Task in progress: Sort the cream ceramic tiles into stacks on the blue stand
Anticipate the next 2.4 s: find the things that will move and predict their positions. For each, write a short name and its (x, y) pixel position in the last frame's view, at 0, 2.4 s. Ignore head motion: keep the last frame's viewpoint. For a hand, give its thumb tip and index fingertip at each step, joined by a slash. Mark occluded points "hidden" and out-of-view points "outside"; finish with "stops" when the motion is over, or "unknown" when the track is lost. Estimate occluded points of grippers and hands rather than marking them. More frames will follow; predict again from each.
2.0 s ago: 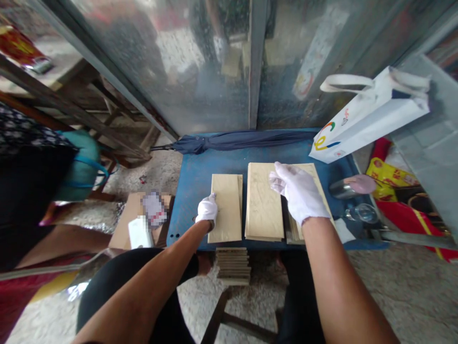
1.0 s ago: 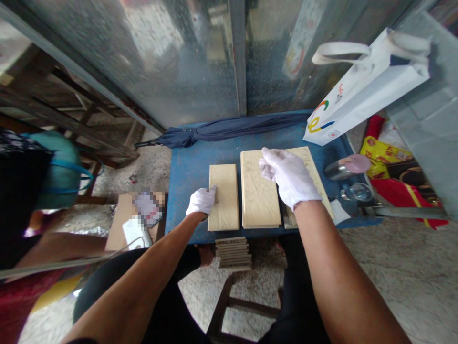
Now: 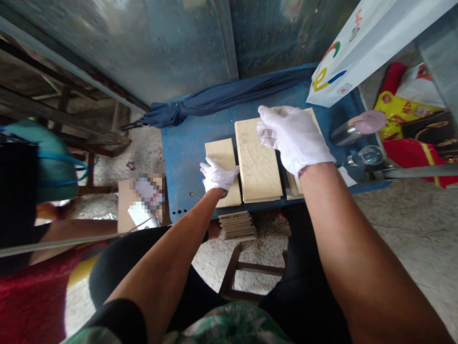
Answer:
left hand: (237, 171)/(207, 158) (262, 251)/(235, 241)
right hand: (258, 107)/(266, 118) (243, 116)/(260, 133)

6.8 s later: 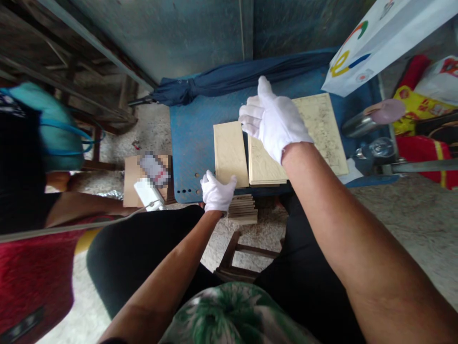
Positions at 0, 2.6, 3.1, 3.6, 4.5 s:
cream ceramic tile: hidden hidden (240, 224) (243, 226) (192, 225)

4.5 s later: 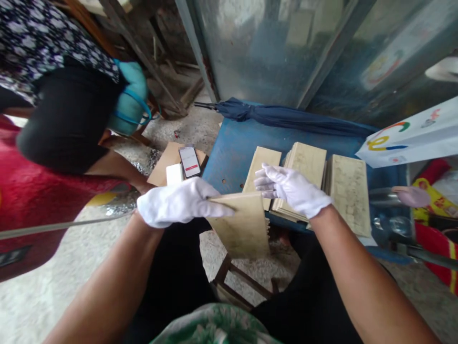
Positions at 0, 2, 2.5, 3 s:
cream ceramic tile: (241, 225) (255, 171) (256, 173) (258, 175)
left hand: (219, 193)/(217, 197) (243, 157)/(244, 162) unknown
right hand: (262, 165)/(259, 176) (312, 145)/(294, 151) (340, 139)/(311, 142) (343, 138)/(313, 140)

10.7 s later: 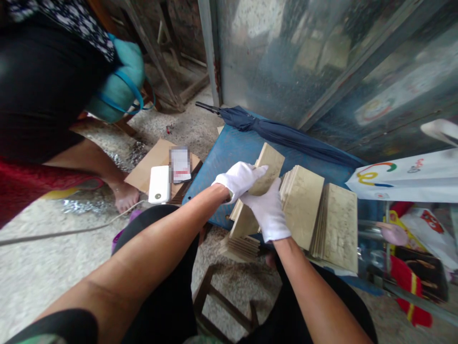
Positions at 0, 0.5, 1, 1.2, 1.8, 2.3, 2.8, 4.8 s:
cream ceramic tile: (258, 189) (260, 193) (257, 195) (257, 196) (250, 195) stops
right hand: (240, 192)/(264, 176) (248, 184)/(277, 183) (246, 187)/(277, 186) (245, 187)/(276, 185) (263, 193)/(269, 196) (246, 268)/(250, 259) (245, 267)/(248, 254) (276, 258)/(282, 259)

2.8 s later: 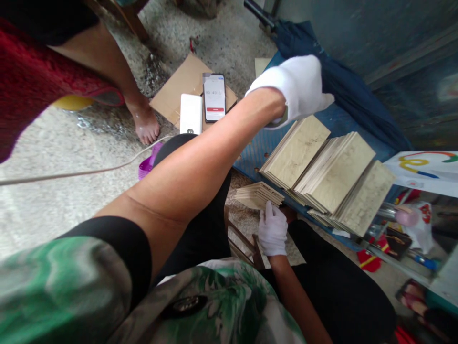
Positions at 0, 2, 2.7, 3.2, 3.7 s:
cream ceramic tile: hidden (287, 214) (317, 166) (417, 137) (351, 163)
left hand: (333, 98)/(309, 85) (319, 181)/(301, 173) unknown
right hand: (264, 212)/(267, 203) (319, 212)/(317, 213) (411, 143)/(359, 142) (455, 149)/(413, 146) outside

